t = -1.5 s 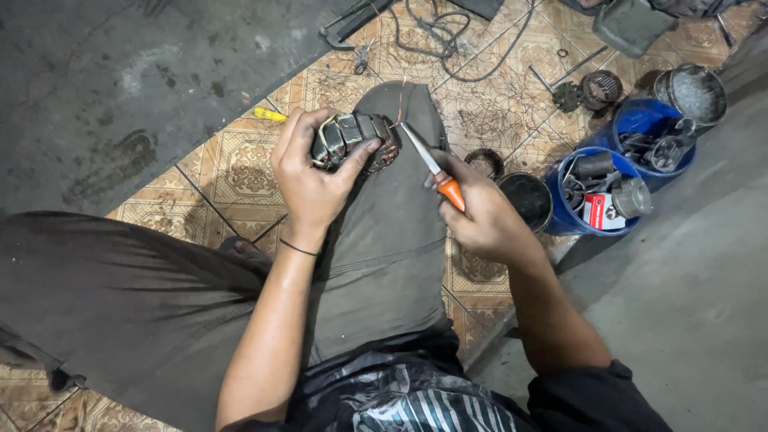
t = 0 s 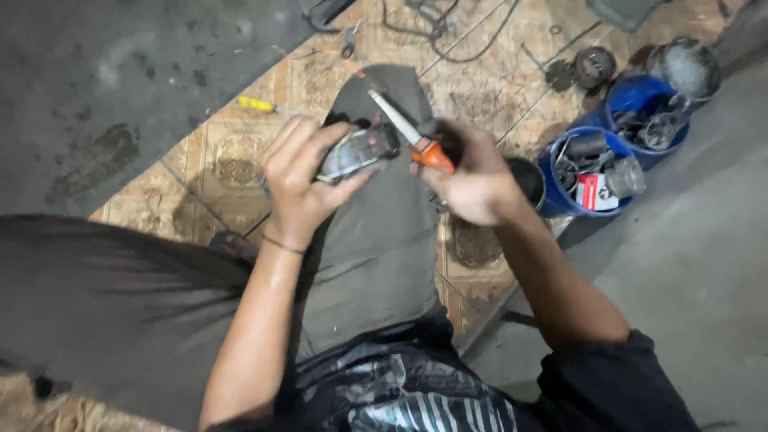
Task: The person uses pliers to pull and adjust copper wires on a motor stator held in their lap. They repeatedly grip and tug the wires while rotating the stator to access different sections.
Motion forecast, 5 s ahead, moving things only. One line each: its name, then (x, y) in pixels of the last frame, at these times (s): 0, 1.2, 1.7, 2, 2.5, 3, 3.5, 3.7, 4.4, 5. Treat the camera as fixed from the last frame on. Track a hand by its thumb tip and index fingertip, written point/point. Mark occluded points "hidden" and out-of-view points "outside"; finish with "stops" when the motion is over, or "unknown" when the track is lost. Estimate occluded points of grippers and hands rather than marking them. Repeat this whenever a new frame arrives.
motor stator with copper windings: (358, 150) (360, 156) (365, 159) (354, 148) (343, 144) (345, 141) (347, 150) (348, 154) (358, 154) (329, 178)
orange-handled long-nose pliers: (420, 144) (430, 178) (428, 193) (417, 181) (399, 175) (400, 177) (422, 175) (429, 172) (417, 188) (413, 196)
left hand: (379, 171)/(352, 135) (387, 164)/(355, 132) (391, 169)/(361, 137) (383, 154)/(346, 126) (371, 144)/(329, 122) (369, 145)/(327, 124) (376, 154)/(335, 131) (374, 157)/(334, 132) (385, 167)/(347, 137) (344, 183)/(323, 167)
right hand: (418, 179)/(413, 150) (415, 197)/(416, 165) (410, 214)/(416, 195) (399, 195)/(403, 183) (382, 186)/(389, 173) (382, 190)/(388, 175) (425, 198)/(413, 154) (430, 191)/(420, 165) (397, 201)/(402, 193) (400, 215)/(398, 197)

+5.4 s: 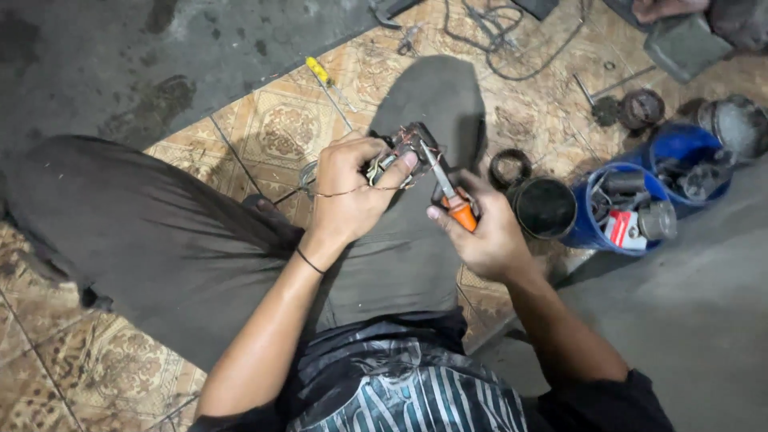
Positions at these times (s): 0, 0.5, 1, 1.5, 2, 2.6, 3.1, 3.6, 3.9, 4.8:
motor stator with copper windings: (403, 150) (352, 155) (405, 26) (306, 100) (301, 90) (311, 100) (320, 97) (287, 65) (222, 77) (240, 95)
orange-handled long-nose pliers: (454, 200) (434, 196) (496, 85) (390, 108) (399, 132) (416, 151) (438, 137) (406, 22) (351, 35) (308, 85)
left hand: (413, 160)/(394, 173) (370, 167)/(342, 168) (430, 20)/(392, 38) (307, 86)/(297, 135) (334, 108)/(307, 122) (329, 110)/(304, 134) (338, 105)/(313, 119) (311, 74)/(290, 84) (234, 53)/(223, 56) (242, 52)/(211, 95)
right hand: (428, 210)/(435, 194) (426, 213)/(428, 186) (463, 110)/(480, 93) (375, 128)/(379, 108) (388, 162)/(385, 136) (405, 172)/(414, 164) (419, 160)/(422, 140) (389, 49)/(394, 27) (358, 61)/(350, 44) (300, 107)/(302, 61)

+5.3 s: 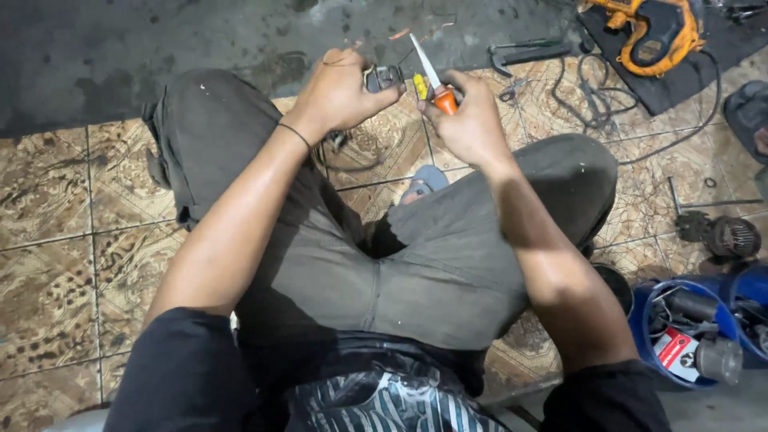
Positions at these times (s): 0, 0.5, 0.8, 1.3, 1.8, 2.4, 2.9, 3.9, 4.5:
motor stator with copper windings: (379, 82) (378, 76) (384, 80) (387, 89) (385, 81) (422, 80) (441, 118) (439, 116) (450, 120)
orange-handled long-nose pliers: (439, 91) (435, 104) (427, 103) (421, 104) (424, 99) (490, 95) (495, 136) (537, 181) (550, 85)
left hand: (401, 88)/(376, 84) (392, 91)/(366, 73) (398, 96)/(368, 83) (403, 106)/(366, 95) (398, 79)/(359, 92) (441, 81)/(395, 118) (462, 130)/(422, 139) (468, 154)/(429, 150) (485, 139)/(424, 147)
right hand: (418, 103)/(436, 73) (428, 120)/(419, 87) (421, 121)/(414, 88) (417, 120)/(419, 95) (404, 116)/(405, 99) (489, 127)/(476, 107) (487, 173)/(483, 147) (519, 220)/(530, 205) (550, 119)/(544, 105)

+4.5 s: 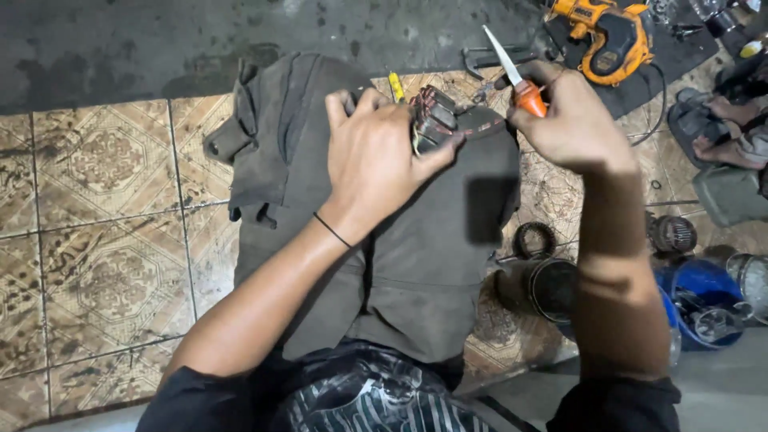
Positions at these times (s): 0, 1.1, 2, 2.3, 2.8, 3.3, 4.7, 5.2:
motor stator with copper windings: (430, 118) (376, 110) (327, 37) (320, 50) (337, 64) (345, 72) (557, 85) (571, 103)
orange-handled long-nose pliers: (522, 88) (418, 93) (620, 55) (575, 29) (409, 76) (409, 75) (603, 151) (571, 191)
left hand: (463, 137)/(404, 143) (403, 131)/(351, 119) (348, 25)/(296, 54) outside/(302, 40) (331, 7)/(343, 33) (343, 15)/(349, 31) (597, 108)/(575, 69) (597, 127)/(585, 85)
right hand: (521, 120)/(516, 106) (403, 135)/(405, 99) (607, 33)/(633, 28) (555, 42)/(591, 18) (413, 103)/(395, 51) (394, 88)/(390, 40) (582, 139)/(598, 147) (557, 196)/(556, 188)

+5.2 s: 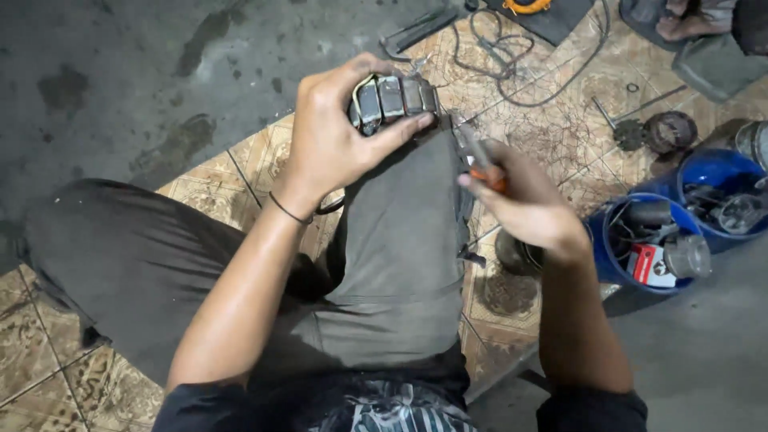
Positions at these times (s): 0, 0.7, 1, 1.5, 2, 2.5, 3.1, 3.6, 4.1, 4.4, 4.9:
motor stator with copper windings: (394, 102) (413, 152) (416, 157) (419, 151) (417, 152) (387, 102) (401, 128) (398, 133) (395, 132) (389, 108) (374, 113)
orange-handled long-nose pliers: (479, 166) (489, 173) (490, 175) (523, 179) (505, 170) (513, 210) (466, 159) (459, 149) (451, 173) (465, 176) (467, 189)
left hand: (431, 115)/(398, 79) (444, 196)/(422, 151) (443, 204)/(430, 155) (442, 199)/(425, 146) (440, 203)/(428, 141) (401, 140)/(382, 85) (425, 157)/(397, 115) (425, 154)/(397, 116) (429, 151)/(398, 120) (406, 116)/(389, 96) (383, 100)/(373, 91)
right hand: (467, 176)/(464, 168) (467, 192)/(474, 194) (464, 193)/(466, 195) (508, 198)/(516, 167) (490, 192)/(508, 181) (479, 213)/(495, 224) (453, 177)/(467, 164) (447, 169)/(461, 162) (425, 178)/(441, 184) (441, 184)/(461, 198) (451, 193)/(462, 196)

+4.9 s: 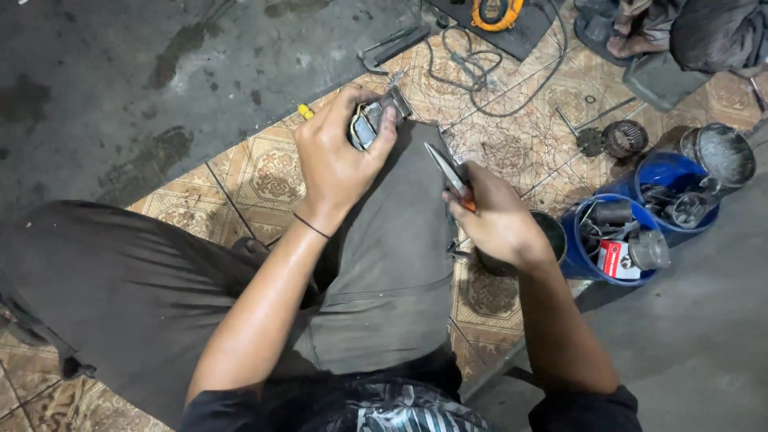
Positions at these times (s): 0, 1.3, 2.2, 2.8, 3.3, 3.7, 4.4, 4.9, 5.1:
motor stator with copper windings: (378, 118) (426, 144) (406, 139) (399, 142) (398, 147) (409, 157) (399, 144) (399, 149) (414, 163)
orange-handled long-nose pliers: (461, 190) (479, 137) (483, 132) (464, 166) (468, 159) (496, 150) (479, 190) (477, 191) (483, 127)
left hand: (387, 105)/(377, 98) (445, 148)/(425, 132) (414, 138)/(401, 125) (407, 137)/(397, 126) (412, 140)/(398, 128) (425, 157)/(409, 143) (415, 141)/(400, 128) (419, 144)/(404, 129) (438, 165)/(418, 143)
right hand: (446, 194)/(456, 197) (452, 146)/(468, 158) (469, 146)/(472, 154) (451, 189)/(454, 189) (455, 184)/(460, 175) (475, 170)/(483, 171) (458, 213)/(461, 195) (455, 198)/(459, 201) (455, 146)/(471, 158)

